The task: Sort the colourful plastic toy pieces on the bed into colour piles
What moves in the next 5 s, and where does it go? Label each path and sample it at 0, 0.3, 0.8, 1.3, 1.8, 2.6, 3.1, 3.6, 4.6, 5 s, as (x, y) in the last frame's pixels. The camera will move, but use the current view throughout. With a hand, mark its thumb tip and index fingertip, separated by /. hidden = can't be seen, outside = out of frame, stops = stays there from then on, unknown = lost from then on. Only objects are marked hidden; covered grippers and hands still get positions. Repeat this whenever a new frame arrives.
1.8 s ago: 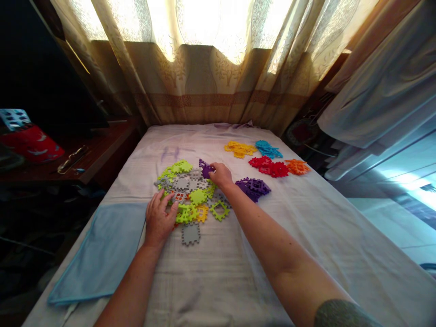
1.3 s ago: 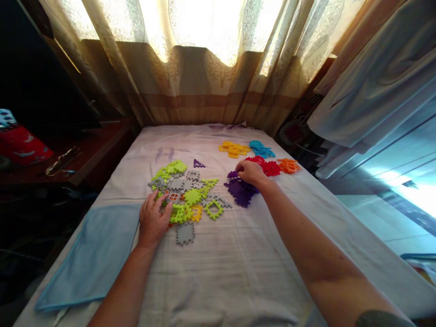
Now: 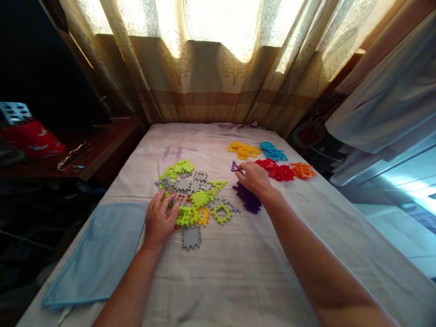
pile of purple pieces: (249, 199) (249, 199) (251, 188) (238, 177) (217, 158) (210, 143) (209, 147) (216, 149) stops
grey solid square tile: (191, 237) (191, 237) (191, 237) (191, 237) (191, 237) (191, 237) (191, 237) (191, 237) (186, 228) (183, 224)
bunch of lime pieces: (187, 215) (187, 215) (187, 215) (187, 215) (187, 215) (187, 215) (187, 215) (187, 215) (167, 200) (168, 200)
left hand: (176, 204)/(174, 196) (176, 203)/(174, 196) (176, 205)/(174, 196) (177, 205)/(175, 197) (176, 207)/(175, 198) (176, 211)/(175, 200) (175, 210)/(175, 200) (179, 207)/(177, 198) (180, 222)/(178, 207) (179, 220)/(177, 207)
right hand: (236, 173)/(237, 173) (255, 190)/(258, 179) (239, 199)/(245, 177) (232, 187)/(238, 171) (214, 166)/(221, 155) (205, 145)/(216, 139) (213, 143)/(221, 140) (220, 167)/(219, 161) (230, 226)/(224, 218) (203, 226)/(204, 219)

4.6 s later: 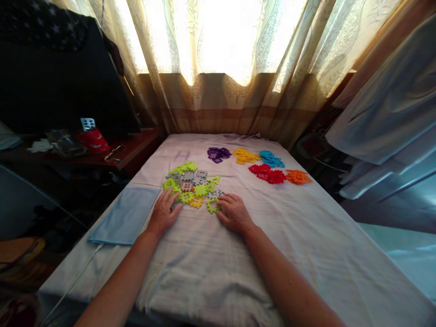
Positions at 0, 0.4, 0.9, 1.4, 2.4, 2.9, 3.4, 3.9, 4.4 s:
yellow square frame piece: (196, 203) (195, 204) (211, 190) (246, 156) hidden hidden hidden hidden hidden
grey solid square tile: (183, 209) (182, 205) (181, 206) (182, 206) (182, 206) (182, 206) (179, 202) (176, 199) (174, 195)
left hand: (180, 205)/(180, 195) (179, 203)/(180, 194) (177, 201)/(178, 194) (177, 202)/(177, 195) (182, 204)/(181, 194) (189, 208)/(181, 189) (187, 201)/(185, 189) (177, 197)/(179, 192) (170, 194)/(172, 190)
right hand: (219, 213)/(215, 207) (197, 210)/(199, 205) (213, 191)/(212, 194) (250, 155)/(245, 158) (235, 185)/(231, 183) (235, 192)/(231, 190) (216, 211)/(217, 197) (213, 215)/(216, 204) (199, 208)/(198, 205)

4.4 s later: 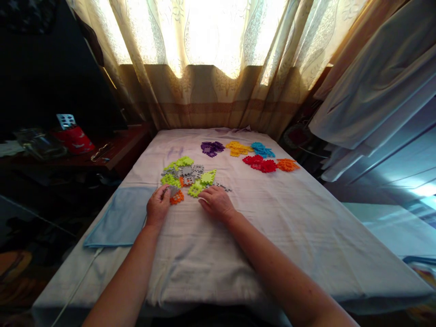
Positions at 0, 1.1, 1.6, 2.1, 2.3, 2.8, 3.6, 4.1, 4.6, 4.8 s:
orange square frame piece: (177, 198) (233, 169) (288, 164) (287, 167) (286, 168) hidden hidden hidden hidden hidden
orange plastic tile: (182, 182) (182, 182) (182, 182) (182, 182) (182, 182) (182, 182) (182, 181) (235, 159) (291, 166) (290, 167)
left hand: (168, 190)/(169, 186) (176, 193)/(174, 189) (175, 193)/(174, 190) (175, 194)/(175, 190) (176, 194)/(175, 190) (178, 195)/(177, 189) (178, 196)/(177, 190) (178, 196)/(176, 188) stops
right hand: (200, 201)/(197, 198) (240, 166)/(238, 172) (296, 167)/(290, 170) unknown

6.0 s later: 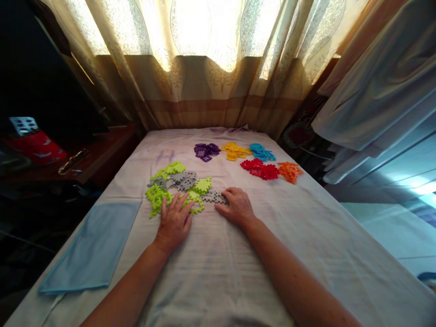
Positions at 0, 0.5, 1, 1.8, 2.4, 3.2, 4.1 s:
grey triangle piece: (221, 199) (239, 186) (241, 186) (244, 186) (244, 186) (244, 186) hidden
grey solid square tile: (162, 214) (162, 214) (162, 214) (167, 215) (166, 216) hidden (240, 184)
bunch of lime pieces: (157, 198) (163, 195) (163, 198) stops
left hand: (189, 214)/(194, 203) (165, 200)/(166, 199) (165, 202)/(165, 201) (157, 198)/(160, 192) (159, 198)/(162, 193) stops
right hand: (218, 202)/(220, 195) (238, 189)/(241, 188) (233, 191)/(231, 186) (167, 227)/(171, 215) (165, 231)/(172, 224) (179, 209)/(184, 212) (250, 179)/(248, 180)

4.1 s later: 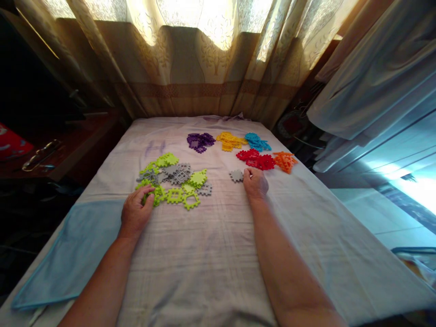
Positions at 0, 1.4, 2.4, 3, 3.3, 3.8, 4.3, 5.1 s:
grey perforated tile: (205, 190) (209, 198) (231, 173) (231, 175) (231, 175) (231, 175) hidden hidden
grey window square tile: hidden hidden hidden (184, 180) (184, 180) (184, 180) (227, 163) (231, 171)
lime solid square tile: (198, 178) (198, 178) (198, 178) (195, 191) (198, 195) stops
bunch of lime pieces: (157, 193) (157, 193) (157, 193) (171, 198) (169, 203) stops
left hand: (151, 195)/(154, 190) (152, 196)/(156, 191) (153, 196)/(156, 192) (162, 198)/(165, 195) (158, 195)/(162, 193) stops
right hand: (246, 170)/(244, 172) (213, 204)/(215, 196) (226, 174)/(228, 168) (189, 194)/(190, 189) (190, 183)/(190, 177) (187, 181)/(187, 179) (234, 162)/(232, 163) (236, 163)/(235, 163)

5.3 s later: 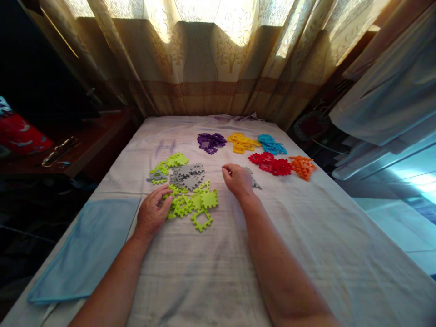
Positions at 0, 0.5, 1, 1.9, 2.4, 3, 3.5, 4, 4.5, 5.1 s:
grey solid toothed tile: (192, 182) (189, 182) (190, 181) (240, 179) stops
grey open triangle piece: hidden hidden hidden (177, 180) (177, 180) (177, 180) (174, 180) (174, 179) (207, 165) (254, 179)
right hand: (225, 170)/(222, 170) (191, 192)/(191, 183) (198, 186)/(191, 181) (246, 176)/(241, 174) (192, 190)/(188, 186) (184, 189)/(181, 188) (179, 188)/(176, 184) (180, 183)/(180, 183) (216, 173)/(214, 173) (259, 182)/(258, 183)

